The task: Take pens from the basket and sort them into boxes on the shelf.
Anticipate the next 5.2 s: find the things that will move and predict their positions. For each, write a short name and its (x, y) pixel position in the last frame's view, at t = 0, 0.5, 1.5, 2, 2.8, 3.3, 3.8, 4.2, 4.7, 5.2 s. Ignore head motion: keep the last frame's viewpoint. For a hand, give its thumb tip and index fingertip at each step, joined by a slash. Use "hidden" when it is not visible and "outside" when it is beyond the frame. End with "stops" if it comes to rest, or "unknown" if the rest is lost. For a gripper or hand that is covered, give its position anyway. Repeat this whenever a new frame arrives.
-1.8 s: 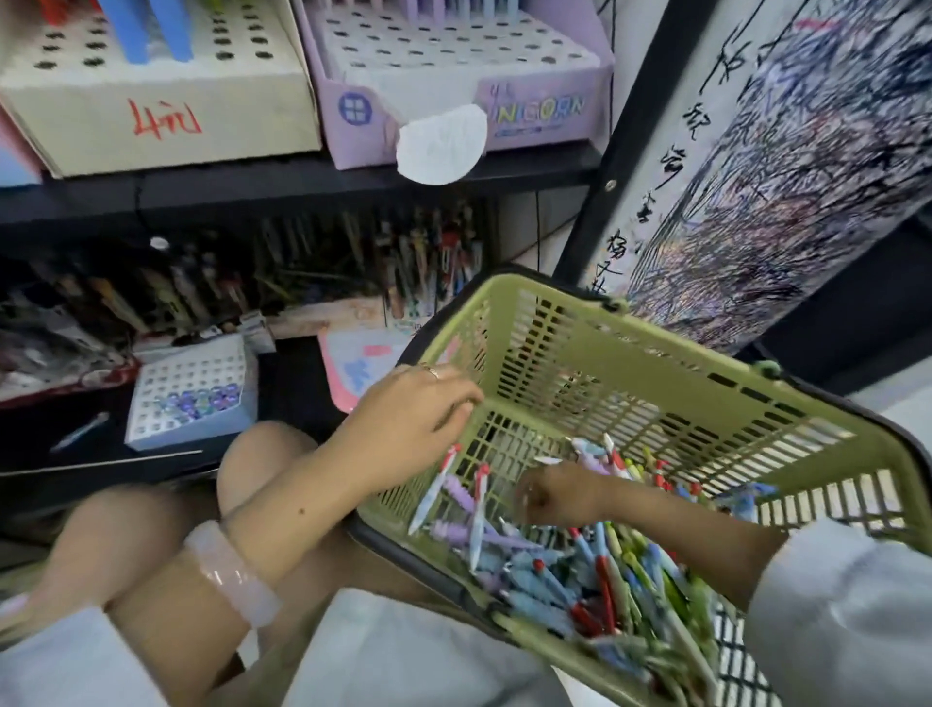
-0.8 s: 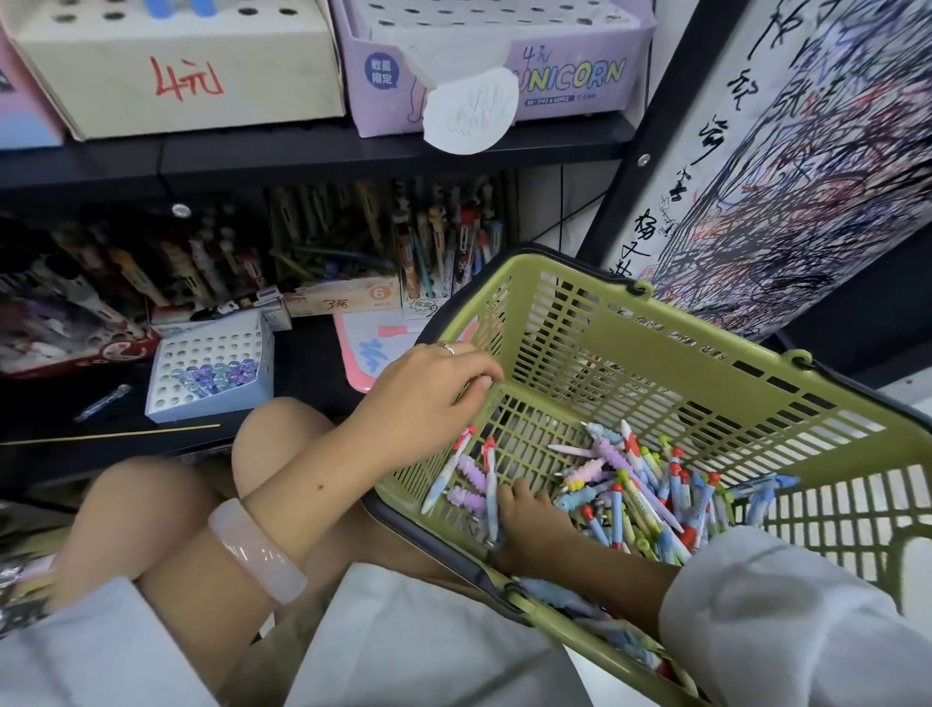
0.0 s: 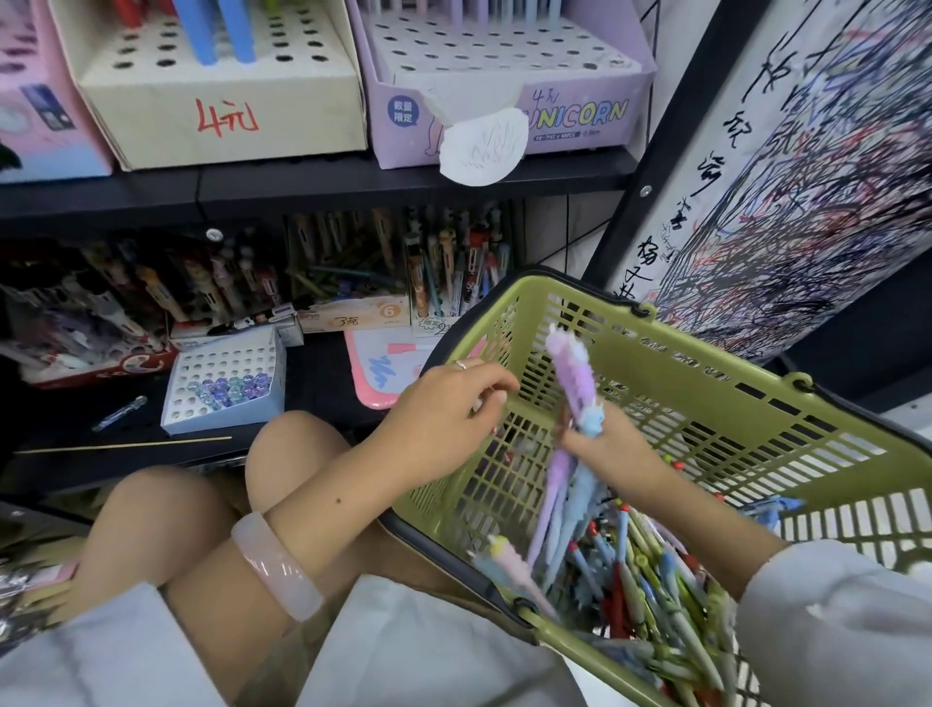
light blue unicorn pen: hidden hidden hidden hidden (430, 147) outside outside outside outside outside
purple unicorn pen: hidden hidden hidden hidden (403, 153) (424, 4) outside outside outside outside
purple unicorn pen: hidden hidden hidden hidden (393, 217) (412, 88) outside outside (374, 5) (354, 11)
light blue unicorn pen: hidden hidden (478, 367) (404, 290) (374, 256) (381, 147) (386, 46) (372, 59) (354, 64) (338, 74)
light blue unicorn pen: hidden hidden hidden hidden (325, 162) (333, 18) outside outside outside outside
purple unicorn pen: hidden hidden (438, 337) (361, 286) (321, 218) (327, 87) outside outside outside (280, 9)
left hand: (504, 385)/(521, 375) (575, 442)/(570, 390) (506, 322)/(517, 309) (441, 246)/(446, 246) (430, 214)/(425, 218) (444, 85)/(451, 110) outside (416, 1)/outside outside (381, 11)/(376, 14)
right hand: (558, 443)/(558, 435) (548, 328)/(547, 335) (506, 324)/(457, 323) (437, 284)/(432, 236) outside/(492, 19) outside outside outside outside outside

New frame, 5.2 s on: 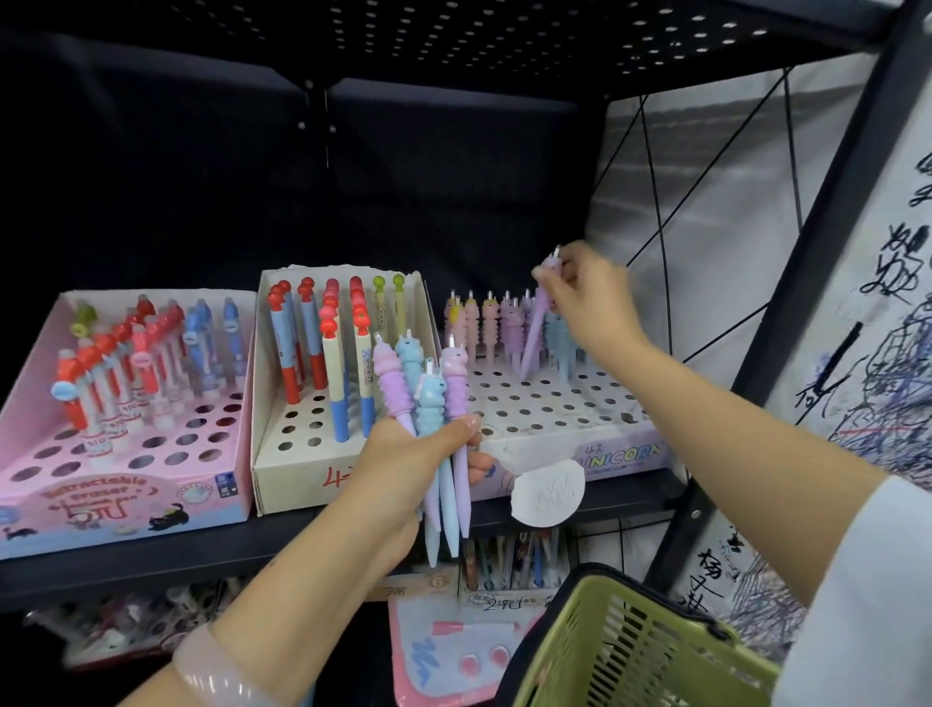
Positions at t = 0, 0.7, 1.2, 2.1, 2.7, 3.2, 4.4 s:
purple unicorn pen: (539, 315) (528, 338) (526, 340) (520, 344) stops
purple unicorn pen: (459, 434) (453, 437) (461, 449) (552, 328) (542, 343) stops
light blue unicorn pen: (438, 458) (435, 462) (441, 473) (439, 478) (433, 479) (499, 358) (582, 340)
light blue unicorn pen: (412, 376) (407, 382) (412, 390) (414, 397) (407, 399) (426, 405) (428, 401)
purple unicorn pen: (403, 420) (400, 426) (405, 434) (405, 437) (401, 438) (415, 440) (410, 438)
left hand: (473, 416)/(470, 420) (471, 421)/(468, 426) (478, 426)/(472, 426) (472, 432)/(470, 435) (469, 430)/(465, 438) (455, 415)/(468, 429) (444, 411)/(467, 417)
right hand: (537, 263)/(548, 269) (524, 308)/(536, 315) (451, 354)/(448, 387) (556, 290)/(564, 289) (428, 386)/(440, 402) (533, 279)/(525, 297) (468, 368)/(468, 394)

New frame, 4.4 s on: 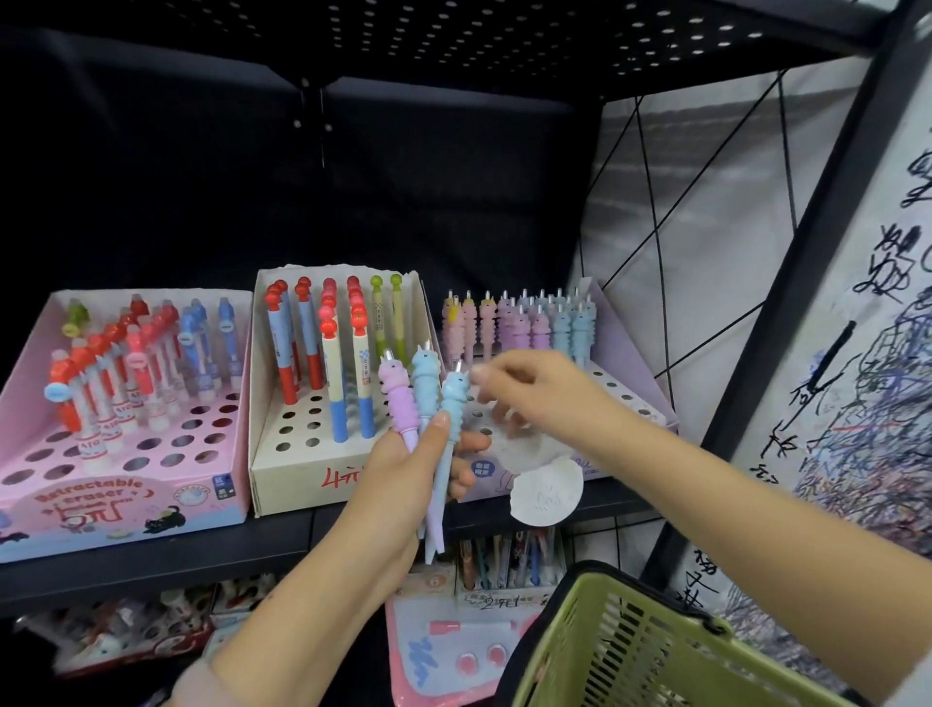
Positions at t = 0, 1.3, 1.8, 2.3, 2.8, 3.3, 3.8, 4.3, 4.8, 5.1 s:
light blue unicorn pen: (447, 445) (598, 340) (602, 340) (602, 340) (602, 340) (602, 340) (602, 340) hidden hidden hidden
light blue unicorn pen: (428, 401) (440, 410) (446, 415) (478, 395) (586, 328) (579, 348) (572, 358) (572, 358) hidden hidden
purple unicorn pen: (409, 437) (411, 446) (422, 452) (440, 448) (419, 455) (423, 455) (433, 449) (543, 329) (538, 346) (532, 356)
left hand: (443, 410)/(466, 417) (438, 412)/(459, 425) (451, 423)/(460, 431) (469, 416)/(481, 420) (432, 407)/(446, 423) (432, 409)/(439, 424) (446, 409)/(456, 414) (441, 430)/(439, 382) (450, 448)/(449, 398) (455, 478)/(460, 437)
right hand: (467, 368)/(467, 393) (603, 308)/(611, 317) (437, 352)/(462, 369) (490, 325)/(481, 342) (597, 279)/(604, 273) (576, 313)/(586, 313) (435, 374)/(428, 387) (553, 275)/(559, 280) (540, 302)/(548, 308) (551, 358)/(552, 349)

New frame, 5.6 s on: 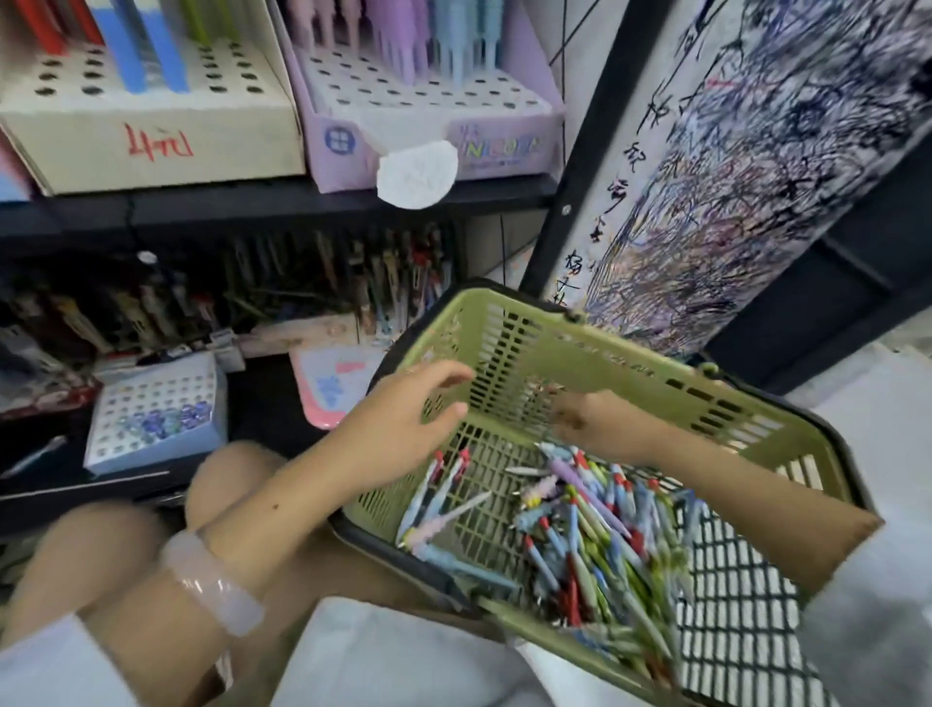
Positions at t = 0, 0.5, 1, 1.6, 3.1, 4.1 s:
purple unicorn pen: hidden hidden hidden (519, 331) (456, 285) (527, 267)
red and blue ball-top pen: hidden hidden hidden (492, 372) hidden (470, 308)
green ball-top pen: hidden hidden hidden (498, 440) (449, 350) (409, 321)
green ball-top pen: hidden hidden hidden (476, 417) (432, 346) (389, 319)
bunch of assorted pens: hidden hidden (583, 503) (497, 447) (455, 370) (414, 364)
left hand: (466, 398)/(481, 365) (472, 414)/(487, 393) (466, 416)/(484, 396) (513, 443)/(484, 384) (463, 366)/(463, 386) (445, 323)/(452, 342)
right hand: (551, 424)/(548, 417) (572, 514)/(586, 475) (552, 497)/(570, 478) (469, 360)/(474, 373) (464, 337)/(500, 258) (513, 317)/(503, 300)

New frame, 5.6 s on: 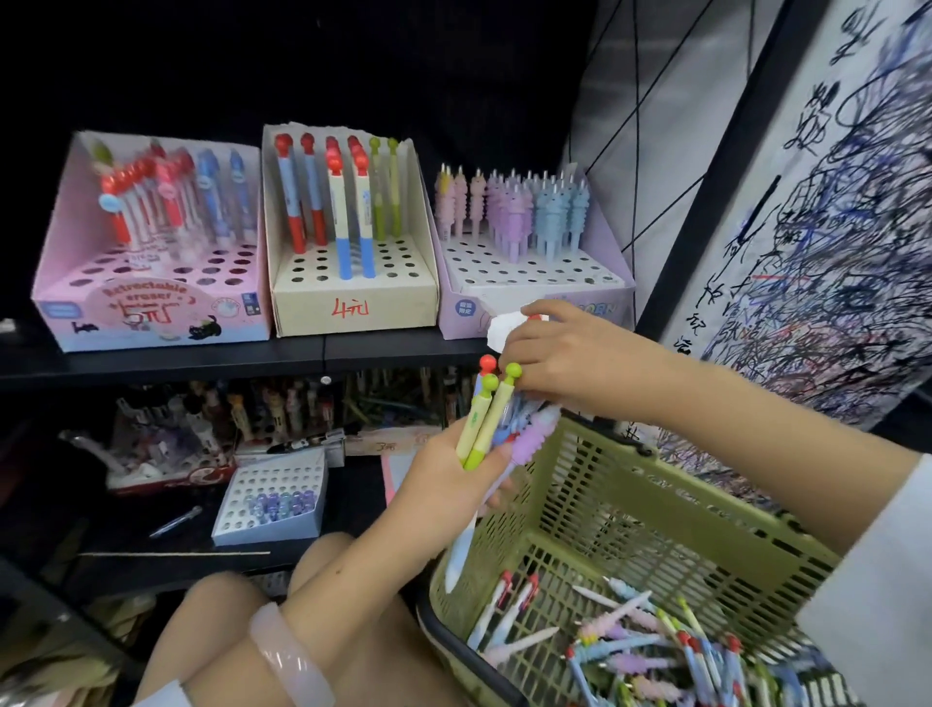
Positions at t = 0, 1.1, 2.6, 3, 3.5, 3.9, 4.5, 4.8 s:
blue retractable pen: hidden (222, 132) (235, 198) stops
purple unicorn pen: (517, 456) (46, 280) (329, 174) (538, 180) (533, 204) hidden hidden hidden
red and blue ball-top pen: (481, 396) (91, 243) (303, 249) (414, 260) (411, 272) (391, 270) (295, 92) (299, 155)
green ball-top pen: (486, 434) (79, 302) (276, 283) (389, 284) (385, 293) (362, 291) (249, 298) (199, 283)
green ball-top pen: (470, 434) (50, 299) (255, 284) (371, 282) (368, 291) (344, 291) (232, 299) (180, 284)
bunch of assorted pens: (478, 474) (110, 359) (287, 338) (391, 332) (390, 339) (371, 341) (271, 345) (230, 333)
left hand: (506, 439)/(509, 443) (127, 285)/(133, 298) (307, 278)/(320, 307) (414, 284)/(416, 289) (410, 292)/(414, 304) (391, 290)/(396, 303) (278, 281)/(286, 318) (231, 263)/(242, 297)
right hand: (536, 380)/(523, 381) (212, 91)/(221, 86) (385, 138)/(360, 152) (559, 140)/(555, 136) (549, 169)/(553, 163) (497, 168)/(499, 162) (316, 42)/(328, 40) (305, 117)/(315, 113)

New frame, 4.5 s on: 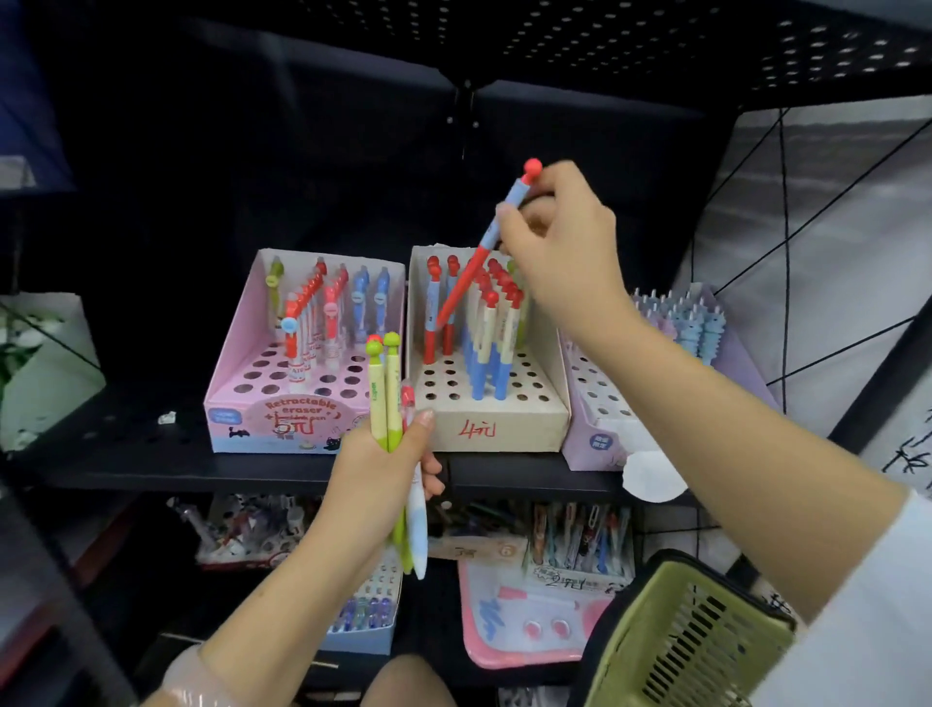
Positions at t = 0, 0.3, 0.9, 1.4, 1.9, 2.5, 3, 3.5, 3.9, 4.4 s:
red and blue ball-top pen: (485, 248) (456, 286) (450, 310) stops
green ball-top pen: (395, 423) (355, 405) (357, 413) (426, 353) (551, 290) (525, 301) hidden hidden hidden (516, 287)
green ball-top pen: (379, 423) (336, 406) (338, 415) (396, 416) (435, 407) (418, 411) (428, 367) (560, 255) (539, 287) (527, 315)
bunch of assorted pens: (409, 474) (374, 459) (372, 469) (418, 472) (451, 464) (436, 463) (427, 467) (419, 459) (422, 463) (413, 462)
left hand: (424, 407)/(426, 446) (383, 388)/(390, 422) (388, 396)/(391, 429) (447, 408)/(444, 433) (467, 395)/(468, 423) (457, 400)/(459, 435) (446, 399)/(449, 416) (429, 394)/(437, 428) (433, 399)/(439, 428) (425, 397)/(431, 430)
right hand: (502, 199)/(515, 199) (462, 249)/(472, 246) (463, 254)/(454, 262) (426, 289)/(432, 316) (568, 251)/(572, 261) (537, 254)/(534, 253) (416, 307)/(432, 332) (573, 193)/(578, 200) (546, 237)/(558, 241) (529, 244)/(529, 230)

